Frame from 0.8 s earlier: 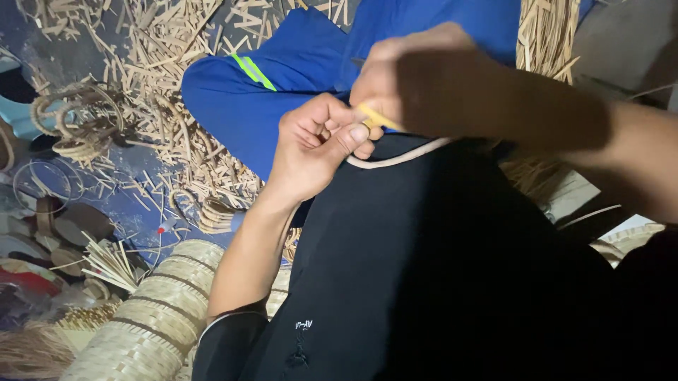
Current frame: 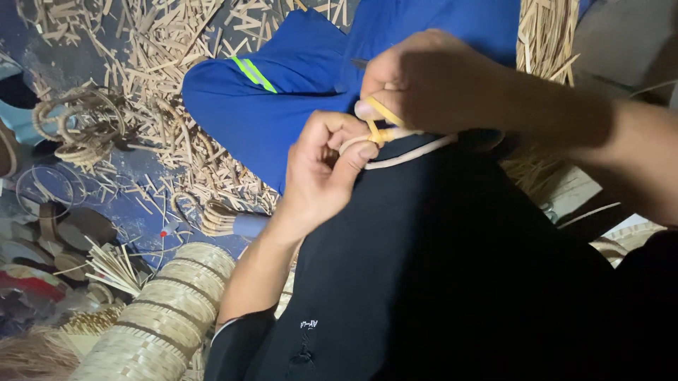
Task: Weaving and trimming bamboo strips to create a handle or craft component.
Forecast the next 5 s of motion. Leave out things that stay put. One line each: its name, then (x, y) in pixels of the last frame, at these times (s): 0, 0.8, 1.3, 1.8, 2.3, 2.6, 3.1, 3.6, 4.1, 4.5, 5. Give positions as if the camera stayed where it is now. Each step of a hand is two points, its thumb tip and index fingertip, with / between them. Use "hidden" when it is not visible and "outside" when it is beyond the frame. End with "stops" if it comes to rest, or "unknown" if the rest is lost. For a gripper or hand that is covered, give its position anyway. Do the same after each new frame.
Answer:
U-shaped bamboo handle: (366, 141) (363, 127) (353, 123) (359, 146) (381, 140) (361, 118) (364, 116) (366, 126) (369, 164) (383, 147) (375, 128)
thin yellow wrapping strip: (381, 110) (431, 91) (361, 119) (370, 133) (394, 108) (408, 76) (416, 162) (370, 159) (386, 164) (408, 130) (396, 92)
left hand: (368, 145)/(360, 133) (351, 131)/(356, 121) (345, 131)/(350, 119) (366, 146)/(363, 140) (373, 144)/(374, 129) (350, 126)/(355, 113) (353, 128)/(357, 108) (355, 137)/(360, 119) (366, 149)/(373, 143) (371, 153)/(364, 142) (363, 133)/(371, 122)
right hand: (369, 109)/(376, 105) (488, 69)/(493, 74) (384, 146)/(368, 132) (368, 127)/(363, 123) (376, 115)/(393, 129) (511, 58)/(488, 63) (486, 150)/(494, 151) (393, 189)/(395, 181) (373, 160)/(373, 146) (380, 117)/(390, 116) (478, 57)/(458, 68)

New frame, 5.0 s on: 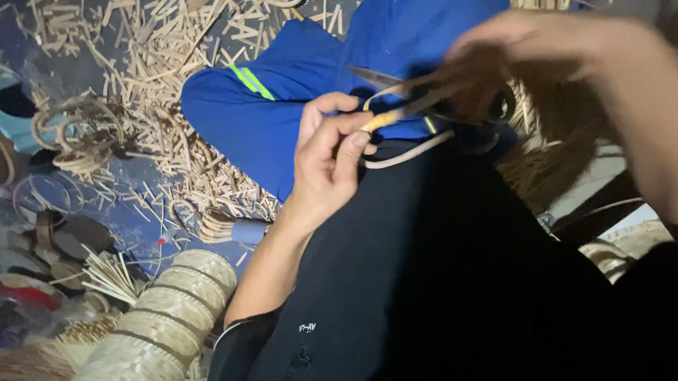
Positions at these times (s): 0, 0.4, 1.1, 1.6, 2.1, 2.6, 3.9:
U-shaped bamboo handle: (373, 124) (371, 121) (371, 122) (362, 155) (392, 141) (376, 120) (397, 139)
thin yellow wrapping strip: (394, 89) (398, 120) (374, 138) (426, 199) (439, 104) (451, 87) (428, 111)
left hand: (360, 130)/(369, 118) (358, 126)/(364, 115) (359, 130)/(364, 123) (374, 147)/(375, 143) (382, 149)/(379, 140) (366, 128)/(374, 114) (391, 148)/(390, 135)
right hand: (475, 51)/(456, 63) (493, 103)/(493, 96) (412, 146)/(431, 140) (402, 163)/(382, 158) (404, 145)/(387, 116) (553, 23)/(555, 58) (395, 111)/(400, 113)

